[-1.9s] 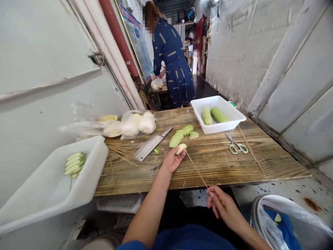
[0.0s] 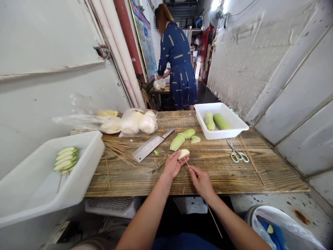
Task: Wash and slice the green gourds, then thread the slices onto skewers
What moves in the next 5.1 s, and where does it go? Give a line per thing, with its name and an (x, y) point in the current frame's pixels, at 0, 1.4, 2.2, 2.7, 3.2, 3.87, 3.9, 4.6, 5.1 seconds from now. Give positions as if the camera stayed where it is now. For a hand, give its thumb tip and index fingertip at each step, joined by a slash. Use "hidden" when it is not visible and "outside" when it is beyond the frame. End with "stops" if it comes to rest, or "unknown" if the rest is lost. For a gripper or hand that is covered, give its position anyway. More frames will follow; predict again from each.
bamboo skewer: (202, 193) (198, 192) (193, 182) (195, 177) (205, 173) (219, 173) (219, 173) (218, 174) (211, 176)
large half-moon gourd slice: (184, 153) (187, 157) (181, 153) (188, 156) (200, 157) (216, 158) (215, 158) (215, 158) (206, 162)
left hand: (181, 151)/(183, 151) (186, 155)/(188, 156) (179, 150)/(181, 150) (187, 153)/(188, 154) (199, 154)/(200, 154) (200, 144)/(199, 142) (200, 144)/(199, 142) (198, 144)/(198, 142) (189, 142)/(191, 141)
right hand: (190, 170)/(185, 167) (190, 168)/(186, 171) (188, 170)/(183, 173) (191, 166)/(186, 170) (202, 166)/(197, 171) (217, 164)/(210, 167) (217, 164)/(210, 167) (216, 165)/(210, 167) (209, 170)/(205, 173)

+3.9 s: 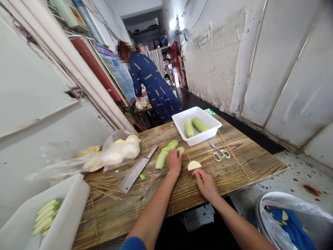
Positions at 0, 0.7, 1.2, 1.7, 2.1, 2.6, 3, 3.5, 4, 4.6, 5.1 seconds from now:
bamboo skewer: (200, 180) (200, 181) (193, 186) (193, 186) (193, 186) (193, 186) (193, 185) (193, 185) (194, 184) (192, 191) (190, 197)
large half-moon gourd slice: (194, 165) (194, 165) (187, 172) (186, 173) (186, 173) (186, 174) (186, 174) (186, 174) (188, 171) (185, 177) (183, 181)
half-moon gourd slice: hidden (176, 153) (171, 155) (169, 156) (170, 156) (170, 156) (170, 156) (173, 157) (177, 155) (173, 159) (172, 162)
left hand: (181, 154)/(181, 152) (181, 154)/(180, 152) (169, 155)/(172, 154) (167, 155)/(168, 153) (168, 154)/(169, 154) (168, 154)/(169, 155) (168, 154)/(168, 154) (171, 155)/(172, 155) (174, 154)/(175, 151) (168, 156)/(175, 152) (165, 158)/(175, 156)
right hand: (196, 172)/(192, 176) (196, 172)/(193, 176) (190, 180)/(188, 184) (188, 181)/(187, 186) (188, 180)/(187, 186) (188, 181)/(186, 185) (189, 181)/(186, 186) (189, 180)/(188, 187) (191, 178)/(188, 184) (187, 185)/(183, 188) (185, 188)/(181, 193)

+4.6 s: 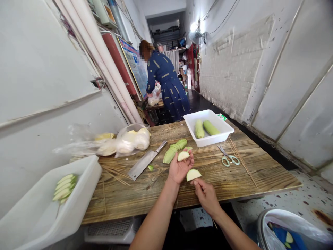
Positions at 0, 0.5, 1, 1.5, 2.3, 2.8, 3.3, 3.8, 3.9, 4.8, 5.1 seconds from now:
bamboo skewer: (199, 189) (197, 193) (197, 190) (195, 188) (194, 196) (194, 194) stops
large half-moon gourd slice: (194, 174) (191, 177) (192, 174) (190, 173) (187, 180) (187, 177) stops
half-moon gourd slice: (183, 156) (182, 158) (188, 162) (186, 161) (171, 154) (173, 154) (174, 155) (175, 155) stops
left hand: (178, 152)/(186, 149) (176, 153)/(185, 153) (180, 156)/(190, 157) (183, 156)/(188, 157) (163, 152)/(173, 150) (166, 151)/(176, 150) (166, 151)/(176, 151) (168, 152)/(178, 151) stops
right hand: (195, 182)/(190, 185) (193, 184)/(188, 189) (193, 182)/(188, 188) (192, 180)/(188, 186) (189, 188)/(185, 195) (188, 185)/(186, 193) (189, 186)/(186, 194) (190, 185)/(186, 194) stops

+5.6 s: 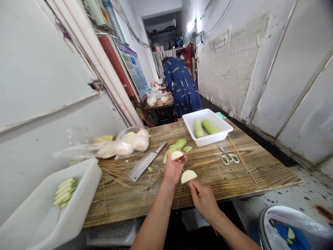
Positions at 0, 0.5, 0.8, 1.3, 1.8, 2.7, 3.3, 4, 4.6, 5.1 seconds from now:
bamboo skewer: (195, 192) (196, 194) (194, 191) (194, 191) (194, 191) (197, 186) (195, 191) (197, 189) (200, 185) (222, 179)
large half-moon gourd slice: (188, 176) (189, 177) (188, 175) (188, 175) (189, 174) (191, 171) (188, 175) (191, 172) (194, 170) (217, 164)
half-moon gourd slice: (177, 155) (177, 155) (177, 154) (178, 155) (181, 157) (183, 158) (181, 162) (187, 162) (190, 161) (213, 156)
left hand: (169, 151)/(180, 151) (171, 151)/(180, 150) (171, 151)/(179, 150) (173, 152)/(180, 151) (176, 154)/(182, 152) (170, 154)/(186, 149) (175, 155)/(184, 155) (180, 155)/(188, 156) (183, 158)/(190, 159) (190, 155)/(189, 150)
right hand: (191, 184)/(190, 194) (192, 185)/(190, 194) (191, 184)/(188, 192) (191, 184)/(188, 192) (191, 183)/(188, 190) (193, 181)/(187, 179) (191, 186)/(185, 185) (193, 183)/(187, 182) (198, 179)/(191, 178) (217, 171)/(212, 171)

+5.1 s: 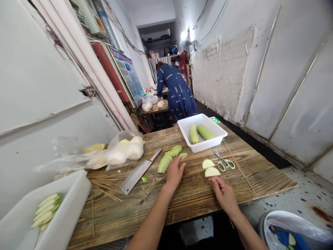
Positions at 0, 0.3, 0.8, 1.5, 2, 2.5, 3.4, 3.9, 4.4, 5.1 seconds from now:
bamboo skewer: (218, 188) (217, 188) (216, 188) (216, 189) (215, 188) (201, 192) (197, 193) stops
large half-moon gourd slice: (212, 172) (211, 173) (210, 173) (210, 173) (210, 173) (194, 178) (190, 180) stops
half-moon gourd slice: (208, 164) (207, 165) (206, 165) (205, 165) (205, 165) (189, 171) (185, 173) stops
small half-moon gourd slice: (183, 156) (183, 157) (183, 158) (184, 159) (186, 158) (178, 160) (177, 160) (178, 160) stops
left hand: (185, 163)/(184, 157) (187, 161)/(187, 154) (185, 157)/(186, 154) (184, 161)/(186, 158) (185, 159)/(186, 157) (177, 159)/(179, 158) (174, 158)/(177, 158) (175, 158)/(178, 158) (174, 158)/(177, 158) (177, 160)/(179, 160)
right hand: (213, 180)/(208, 180) (212, 180)/(208, 181) (212, 181)/(207, 181) (212, 182)/(207, 182) (211, 181)/(207, 182) (197, 186)/(194, 189) (193, 187)/(191, 192) stops

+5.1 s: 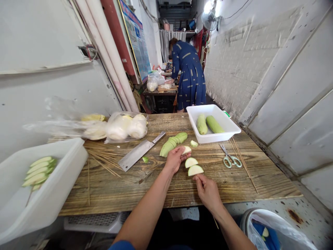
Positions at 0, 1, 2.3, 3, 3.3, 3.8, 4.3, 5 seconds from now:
bamboo skewer: (200, 183) (197, 183) (194, 174) (194, 175) (194, 176) stops
large half-moon gourd slice: (196, 170) (194, 169) (191, 160) (191, 162) (191, 163) stops
half-moon gourd slice: (191, 162) (190, 161) (186, 153) (185, 153) (186, 153) (185, 154) (189, 156) (185, 158)
left hand: (185, 148)/(186, 148) (187, 149)/(188, 150) (192, 154)/(191, 155) (193, 156)/(192, 159) (188, 153)/(190, 156) (184, 149)/(186, 149) (186, 149)/(190, 152) (181, 143)/(184, 145)
right hand: (197, 178)/(193, 183) (195, 176)/(191, 181) (192, 171)/(187, 174) (192, 171)/(187, 174) (192, 171)/(187, 174) (191, 172)/(187, 177) stops

